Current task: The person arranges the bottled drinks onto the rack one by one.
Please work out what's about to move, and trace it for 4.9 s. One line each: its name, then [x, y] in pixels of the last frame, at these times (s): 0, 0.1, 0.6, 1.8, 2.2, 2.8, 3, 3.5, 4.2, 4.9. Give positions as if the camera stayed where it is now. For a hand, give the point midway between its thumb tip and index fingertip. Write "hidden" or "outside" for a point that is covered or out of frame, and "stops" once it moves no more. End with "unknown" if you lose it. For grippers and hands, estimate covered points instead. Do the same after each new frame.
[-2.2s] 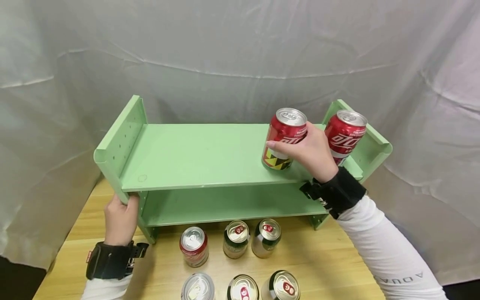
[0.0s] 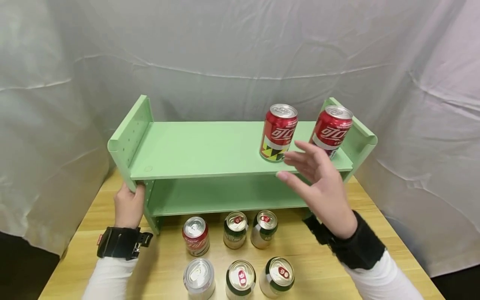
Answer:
white Coca-Cola can: [199, 279] [199, 279] [199, 279] [199, 279] [199, 279] [199, 279] [199, 279] [196, 277] [191, 280] [186, 273]
right hand: [290, 160] [283, 170] [260, 200] [193, 271] [184, 279] [190, 274] [191, 273] [191, 278] [187, 281] [180, 275]

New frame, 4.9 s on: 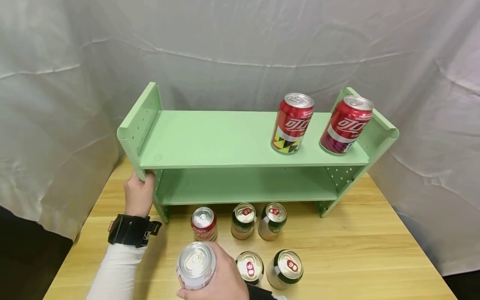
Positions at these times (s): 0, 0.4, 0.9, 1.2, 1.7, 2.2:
white Coca-Cola can: [197, 268] [199, 261] [213, 245] [222, 228] [223, 195] [230, 151]
right hand: [189, 266] [190, 262] [205, 245] [214, 225] [216, 189] [224, 148]

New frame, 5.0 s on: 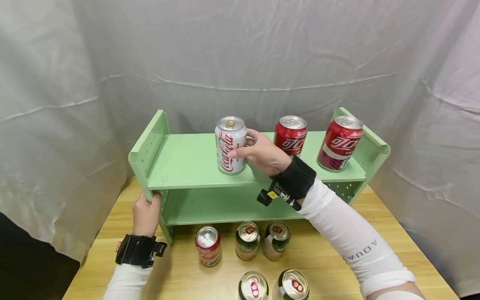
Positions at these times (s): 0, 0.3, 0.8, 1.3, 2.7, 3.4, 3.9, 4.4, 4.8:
right hand: [237, 141] [241, 143] [245, 159] [252, 179] [203, 227] [201, 237] [197, 233] stops

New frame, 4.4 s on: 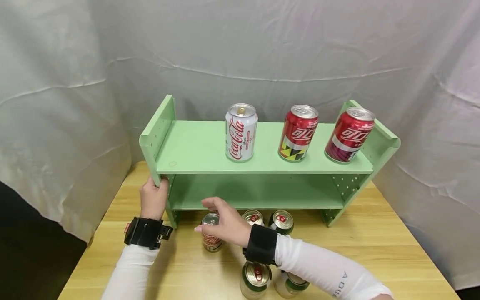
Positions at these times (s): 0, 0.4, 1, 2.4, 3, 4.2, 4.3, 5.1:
right hand: [201, 215] [202, 219] [203, 222] [207, 227] [204, 229] [208, 236] stops

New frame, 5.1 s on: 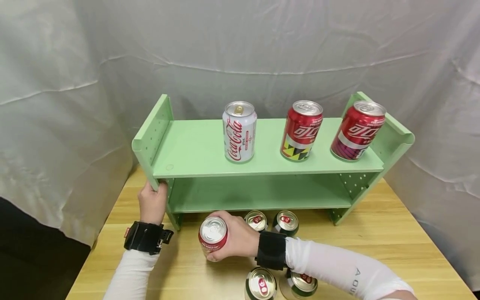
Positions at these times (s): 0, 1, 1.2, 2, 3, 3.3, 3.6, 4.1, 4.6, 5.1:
red cola can with blue and white pattern: [213, 238] [211, 229] [205, 218] [189, 167] [188, 143] [187, 139] stops
right hand: [210, 239] [206, 228] [200, 214] [185, 161] [185, 129] [185, 125] [187, 121] [192, 138] [208, 171] [242, 190]

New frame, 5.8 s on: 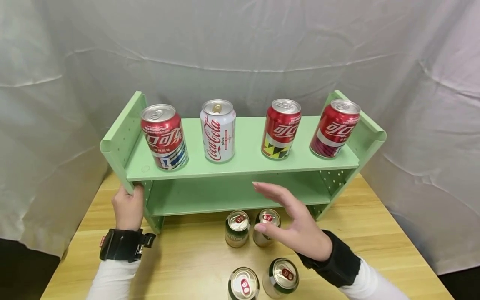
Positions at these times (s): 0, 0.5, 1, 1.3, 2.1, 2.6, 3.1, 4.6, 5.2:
green and silver can with gold top: [281, 278] [281, 278] [281, 278] [281, 278] [281, 277] [281, 277] [281, 274] [322, 202] [317, 191]
right hand: [259, 206] [277, 224] [284, 260] [286, 268] [277, 272] [276, 273] [275, 270] [317, 196] [314, 181]

